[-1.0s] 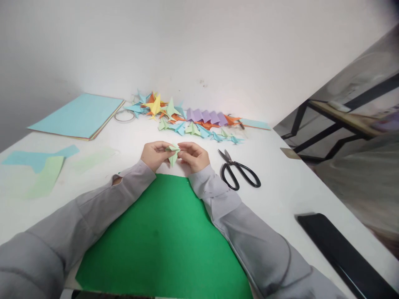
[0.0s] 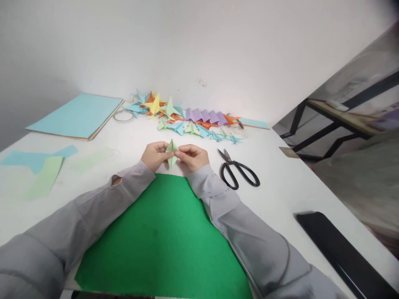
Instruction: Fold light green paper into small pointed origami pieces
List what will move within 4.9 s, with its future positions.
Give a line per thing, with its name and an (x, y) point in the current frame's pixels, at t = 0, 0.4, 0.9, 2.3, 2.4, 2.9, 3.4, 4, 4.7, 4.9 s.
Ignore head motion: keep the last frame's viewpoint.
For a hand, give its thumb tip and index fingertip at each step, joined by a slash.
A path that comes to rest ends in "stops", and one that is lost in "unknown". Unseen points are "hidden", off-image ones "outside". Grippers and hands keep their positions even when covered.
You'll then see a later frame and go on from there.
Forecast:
light green folded origami paper: (171, 154) (170, 155) (170, 157) (170, 158) (170, 158) (168, 161) (172, 151) (171, 151) (168, 149) (168, 148)
left hand: (179, 155)/(174, 151) (180, 153)/(178, 150) (179, 150)/(177, 148) (179, 153)/(175, 151) (178, 152)/(174, 152) (173, 141)/(173, 149) (178, 154)/(172, 144) stops
right hand: (173, 152)/(178, 150) (172, 153)/(176, 153) (172, 153)/(174, 153) (171, 156)/(175, 155) (170, 157)/(175, 156) (169, 159)/(174, 157) (175, 149)/(179, 147) (169, 155)/(177, 156) (167, 157)/(174, 159) (166, 159)/(174, 160)

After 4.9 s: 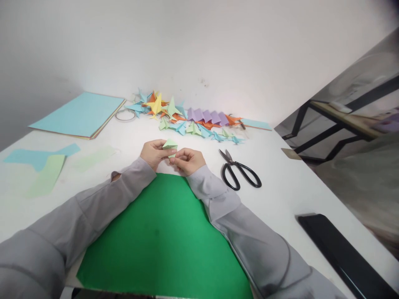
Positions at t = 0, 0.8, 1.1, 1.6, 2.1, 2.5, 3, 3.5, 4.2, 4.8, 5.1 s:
light green folded origami paper: (170, 148) (168, 150) (168, 150) (175, 147) (177, 144) (175, 149) (175, 148) (167, 152) (168, 149) (172, 160) (175, 156)
left hand: (179, 152)/(173, 146) (181, 151)/(174, 152) (180, 150)/(173, 153) (179, 147)/(172, 153) (172, 145)/(172, 146) (179, 145)/(174, 151) (176, 144)/(169, 153) (179, 146)/(175, 152) (180, 151)/(171, 155) (185, 165)/(179, 166) (182, 168)/(175, 169)
right hand: (167, 159)/(175, 160) (166, 159)/(172, 163) (164, 161)/(173, 168) (170, 154)/(174, 164) (171, 153)/(174, 163) (168, 156)/(173, 165) (170, 154)/(172, 165) (163, 161)/(170, 173) (165, 159)/(170, 172) (177, 147)/(179, 166) (168, 156)/(174, 171)

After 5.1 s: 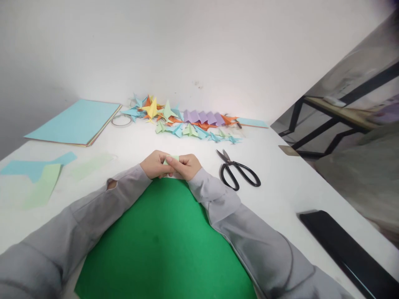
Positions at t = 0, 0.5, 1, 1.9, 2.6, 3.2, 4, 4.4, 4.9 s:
light green folded origami paper: (172, 160) (174, 157) (176, 155) (178, 153) (175, 164) (172, 166) (178, 161) (178, 160) (179, 157)
left hand: (179, 172)/(172, 173) (183, 163)/(176, 169) (184, 160)/(172, 165) (179, 148)/(163, 160) (178, 154)/(173, 159) (178, 155)/(168, 160) (180, 156)/(170, 163) (181, 154)/(167, 165) (177, 146)/(170, 162)
right hand: (164, 160)/(172, 175) (175, 149)/(176, 172) (176, 148)/(184, 170) (180, 143)/(187, 165) (177, 146)/(183, 173) (172, 152)/(173, 167) (178, 146)/(180, 161) (179, 145)/(179, 161) (182, 143)/(180, 157)

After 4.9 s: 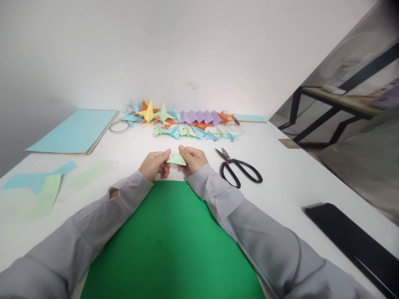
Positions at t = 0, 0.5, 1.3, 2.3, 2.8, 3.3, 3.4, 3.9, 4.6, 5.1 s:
light green folded origami paper: (177, 159) (180, 156) (180, 151) (168, 161) (175, 165) (178, 158) (177, 157) (176, 155) stops
left hand: (174, 149)/(169, 165) (180, 158)/(175, 167) (175, 155)/(168, 165) (173, 151)/(166, 162) (182, 164)/(175, 172) (182, 159)/(164, 173) (183, 160)/(164, 174) (169, 146)/(160, 167) (173, 149)/(173, 161) (171, 148)/(171, 158)
right hand: (178, 145)/(178, 159) (183, 141)/(180, 154) (173, 151)/(185, 164) (171, 154)/(175, 166) (172, 154)/(175, 172) (174, 149)/(182, 168) (174, 148)/(183, 167) (182, 145)/(184, 159) (180, 146)/(174, 149) (175, 153)/(172, 146)

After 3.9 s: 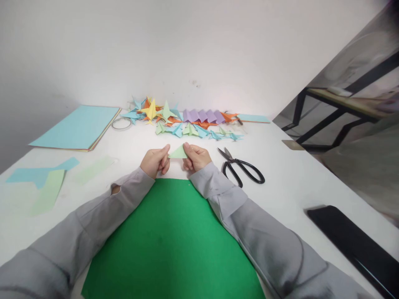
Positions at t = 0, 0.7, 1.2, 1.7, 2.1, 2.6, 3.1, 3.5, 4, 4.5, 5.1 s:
left hand: (171, 144)/(162, 165) (176, 146)/(175, 159) (174, 145)/(173, 156) (178, 152)/(175, 162) (177, 149)/(177, 161) (181, 158)/(175, 169) (183, 159)/(177, 171) (184, 165)/(178, 174) (181, 162)/(174, 168) (180, 161)/(172, 164) (178, 155)/(164, 167)
right hand: (185, 143)/(186, 157) (183, 144)/(177, 147) (177, 151)/(175, 144) (177, 148)/(184, 156) (179, 147)/(184, 157) (176, 148)/(183, 157) (176, 150)/(181, 157) (175, 149)/(181, 160) (173, 150)/(180, 159) (175, 150)/(178, 163) (176, 149)/(180, 163)

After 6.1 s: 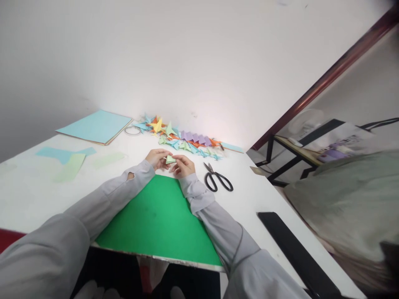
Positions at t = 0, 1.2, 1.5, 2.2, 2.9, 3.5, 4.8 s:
left hand: (172, 154)/(172, 155) (173, 156)/(169, 157) (170, 155)/(169, 156) (168, 165)/(174, 158) (168, 163)/(174, 160) (172, 161)/(172, 159) (179, 168)/(173, 163)
right hand: (176, 160)/(173, 157) (176, 159)/(176, 159) (174, 162)/(177, 160) (179, 161)/(177, 160) (179, 160)/(178, 159) (174, 160)/(175, 161) (176, 159)/(178, 166)

